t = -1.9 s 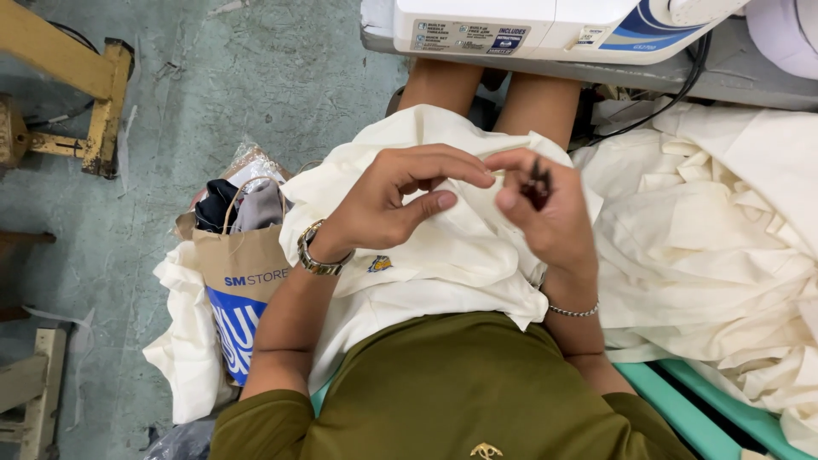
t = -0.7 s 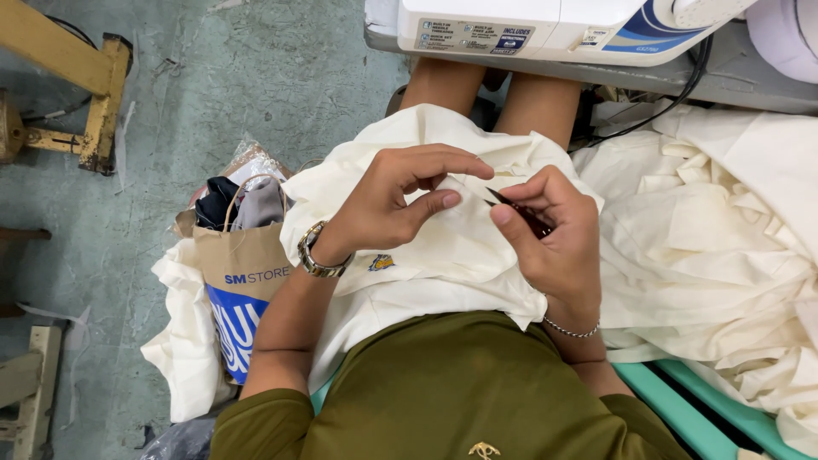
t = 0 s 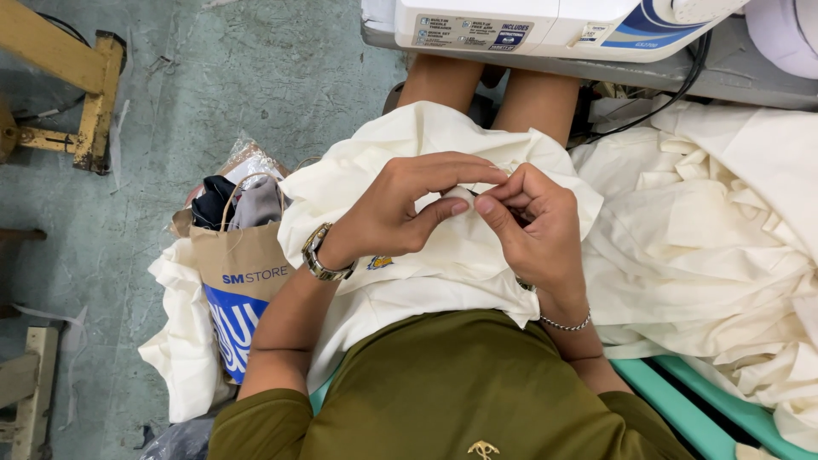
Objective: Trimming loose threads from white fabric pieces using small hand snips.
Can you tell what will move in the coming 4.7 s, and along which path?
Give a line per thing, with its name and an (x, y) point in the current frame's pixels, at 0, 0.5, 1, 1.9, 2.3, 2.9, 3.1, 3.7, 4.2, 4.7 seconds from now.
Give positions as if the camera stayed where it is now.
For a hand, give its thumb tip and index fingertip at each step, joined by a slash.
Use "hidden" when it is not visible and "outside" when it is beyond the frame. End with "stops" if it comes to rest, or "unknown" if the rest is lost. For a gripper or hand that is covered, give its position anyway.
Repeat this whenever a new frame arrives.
dark red thread snips: (509, 211) (508, 211) (527, 200) (780, 176) (576, 201) (534, 204) (530, 197) (501, 198) (494, 196) (494, 197)
white garment with embroidered logo: (447, 245) (447, 245) (447, 229) (504, 203) (482, 212) (475, 222) (475, 226) (479, 214) (457, 217) (456, 218)
left hand: (467, 197)/(505, 173) (464, 199)/(503, 164) (436, 156)/(449, 113) (440, 138)/(460, 143) (480, 183)/(484, 152) (481, 186)/(491, 162) (487, 194)/(497, 182) (460, 153)/(459, 168) (460, 145)/(467, 165) (469, 156)/(476, 172)
right hand: (481, 198)/(491, 200) (482, 198)/(490, 199) (496, 202)/(505, 196) (731, 153)/(776, 147) (526, 186)/(538, 172) (502, 179)/(499, 185) (505, 175)/(502, 181) (475, 195)/(486, 181) (470, 187)/(482, 183) (467, 184)/(480, 185)

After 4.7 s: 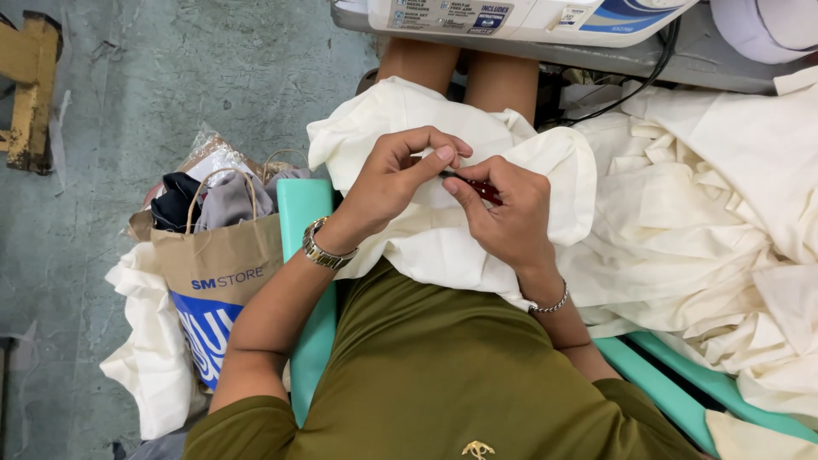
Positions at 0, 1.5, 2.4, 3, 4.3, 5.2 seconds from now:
dark red thread snips: (478, 188) (535, 173) (534, 167) (583, 165) (572, 166) (562, 191)
white garment with embroidered logo: (441, 211) (459, 198) (459, 198) (456, 202) (443, 208) (445, 206)
left hand: (453, 146)/(460, 162) (413, 141)/(422, 159) (401, 156)/(413, 176) (512, 147)/(499, 144) (465, 193)/(486, 180) (466, 202)/(477, 166)
right hand: (450, 175)/(463, 175) (513, 166)/(523, 159) (514, 157)/(520, 152) (558, 146)/(569, 135) (535, 149)/(537, 142) (530, 174)/(527, 176)

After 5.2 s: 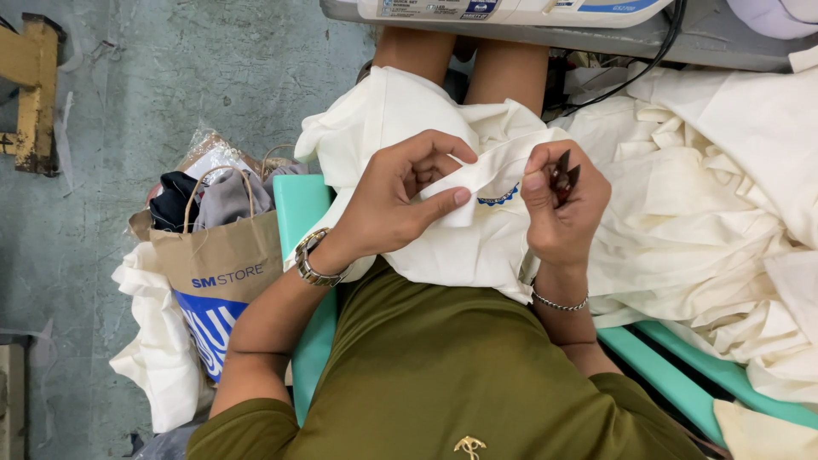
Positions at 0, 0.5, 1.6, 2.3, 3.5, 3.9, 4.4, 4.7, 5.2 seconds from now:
dark red thread snips: (562, 179) (551, 188) (453, 276) (489, 220) (520, 186) (494, 207) (488, 194) (490, 196) (467, 201)
white garment with embroidered logo: (441, 198) (440, 193) (449, 171) (428, 187) (436, 198) (437, 194) (443, 198) (446, 197) (445, 181)
left hand: (462, 193)/(472, 156) (429, 197)/(451, 147) (417, 156)/(391, 58) (406, 148)/(394, 117) (456, 187)/(467, 180) (441, 168)/(455, 173) (441, 171)/(451, 173) (444, 172)/(453, 173) (358, 102)/(363, 111)
right hand: (528, 163)/(525, 165) (492, 185)/(513, 167) (435, 262)/(426, 252) (443, 220)/(450, 202) (489, 176)/(491, 159) (469, 210)/(490, 194) (463, 190)/(485, 181) (465, 185)/(484, 184) (441, 199)/(467, 209)

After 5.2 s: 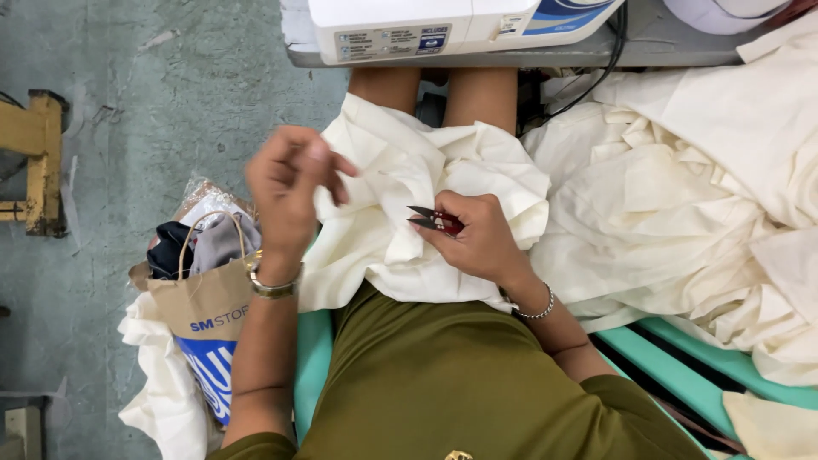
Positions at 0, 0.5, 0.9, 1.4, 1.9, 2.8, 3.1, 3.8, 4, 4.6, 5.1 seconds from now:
dark red thread snips: (438, 221) (432, 223) (410, 245) (456, 216) (445, 201) (456, 200) (500, 186) (464, 194) (465, 189) (464, 198) (468, 195)
white garment with embroidered logo: (415, 204) (419, 202) (419, 201) (411, 210) (426, 214) (442, 207) (443, 205) (423, 209) stops
left hand: (321, 144)/(327, 151) (343, 135)/(345, 143) (401, 186)/(398, 174) (397, 199)/(403, 171) (415, 211)/(431, 165) (438, 193)/(443, 184) (428, 185)/(431, 167) (428, 195)/(435, 168) (425, 196)/(432, 173) (437, 192)/(436, 182) (410, 176)/(414, 180)
right hand: (414, 222)/(440, 229) (407, 225)/(431, 230) (397, 252)/(412, 244) (421, 207)/(421, 187) (436, 190)/(430, 186) (452, 192)/(447, 187) (482, 174)/(483, 168) (432, 186)/(438, 180) (444, 175)/(442, 182) (443, 185)/(440, 192) (448, 195)/(459, 193)

